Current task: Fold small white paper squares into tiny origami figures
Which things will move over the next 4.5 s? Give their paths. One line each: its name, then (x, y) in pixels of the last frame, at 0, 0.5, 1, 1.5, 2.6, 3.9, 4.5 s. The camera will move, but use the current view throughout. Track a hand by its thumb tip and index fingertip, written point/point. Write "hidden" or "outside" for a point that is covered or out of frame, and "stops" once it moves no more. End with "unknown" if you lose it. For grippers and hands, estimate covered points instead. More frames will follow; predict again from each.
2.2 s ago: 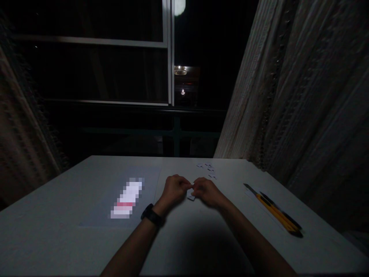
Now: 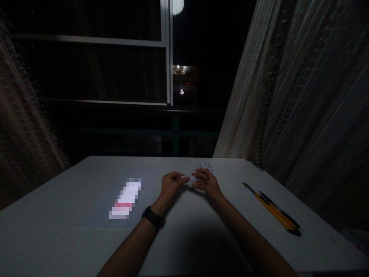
left hand: (189, 178)/(185, 177) (191, 180)/(189, 181) (192, 180)/(191, 185) (193, 180)/(190, 189) (192, 183)/(189, 183) (188, 177)/(186, 177) (190, 177)/(186, 177)
right hand: (193, 185)/(196, 173) (194, 180)/(198, 176) (196, 179)/(201, 176) (192, 185)/(195, 180) (191, 186)/(194, 182) (200, 174)/(196, 177) (194, 180)/(194, 176)

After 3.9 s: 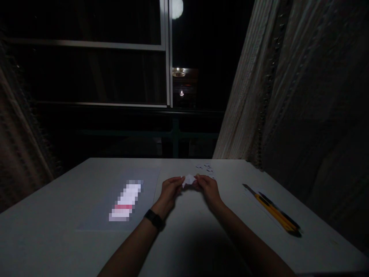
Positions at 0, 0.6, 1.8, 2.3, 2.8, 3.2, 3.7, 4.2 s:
left hand: (185, 179)/(184, 179) (187, 179)/(184, 179) (191, 184)/(188, 187) (192, 184)/(189, 187) (191, 182)/(189, 183) stops
right hand: (198, 176)/(194, 179) (192, 182)/(193, 178) (190, 188)/(194, 184) (190, 189)/(193, 184) (192, 184)/(196, 186) (192, 182)/(199, 186) (192, 182)/(194, 184) (190, 186)/(196, 188)

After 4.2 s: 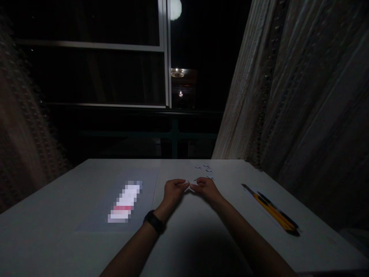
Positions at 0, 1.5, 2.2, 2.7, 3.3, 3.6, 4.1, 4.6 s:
left hand: (190, 184)/(187, 183) (190, 183)/(187, 182) (189, 179)/(188, 178) (188, 182)/(183, 174) (188, 180)/(189, 181) stops
right hand: (190, 185)/(196, 187) (193, 183)/(193, 177) (196, 181)/(197, 180) (192, 190)/(190, 184) (192, 188)/(190, 184) (192, 186)/(191, 182) stops

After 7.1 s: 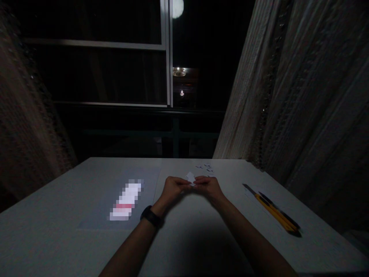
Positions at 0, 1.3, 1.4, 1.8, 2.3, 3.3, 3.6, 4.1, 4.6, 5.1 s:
right hand: (194, 188)/(195, 183) (194, 186)/(195, 184) (194, 186)/(195, 184) (195, 183)/(195, 182) (194, 181)/(195, 181) (194, 183)/(194, 182) (195, 182)/(199, 180) (199, 177)/(199, 177) (196, 181)/(203, 177) (201, 176)/(201, 177)

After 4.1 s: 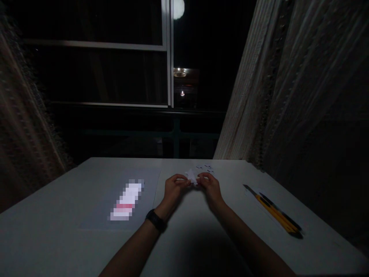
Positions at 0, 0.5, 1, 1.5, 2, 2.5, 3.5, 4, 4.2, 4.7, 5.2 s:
left hand: (191, 182)/(187, 180) (194, 181)/(189, 178) (191, 180)/(192, 186) (194, 182)/(195, 188) (192, 181)/(192, 187) (193, 182)/(194, 188) (194, 183)/(193, 182) (192, 182)/(192, 182) (191, 179)/(192, 183) (192, 180)/(191, 173) (191, 179)/(194, 185)
right hand: (200, 177)/(199, 177) (196, 181)/(203, 177) (201, 176)/(202, 177) (196, 180)/(203, 177) (197, 180)/(204, 178) (196, 180)/(203, 174) (191, 187)/(197, 178) (190, 188)/(194, 178) (190, 188)/(195, 178) (194, 183)/(199, 176) (197, 180)/(201, 173)

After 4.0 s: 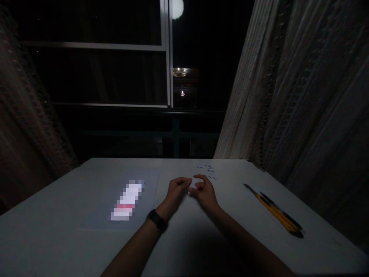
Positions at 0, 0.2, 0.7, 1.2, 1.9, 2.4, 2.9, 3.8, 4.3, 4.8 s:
left hand: (192, 182)/(192, 182) (190, 179)/(192, 183) (191, 180)/(191, 174) (191, 180)/(194, 186) (192, 182)/(190, 189) (188, 178)/(189, 182) (189, 181)/(189, 180) (189, 182)/(189, 182) stops
right hand: (189, 189)/(194, 178) (189, 188)/(194, 178) (193, 183)/(198, 176) (196, 180)/(201, 173) (192, 184)/(199, 177) (196, 183)/(194, 177) (194, 187)/(189, 182) (192, 189)/(190, 185) (191, 190)/(190, 186) (191, 189)/(191, 192)

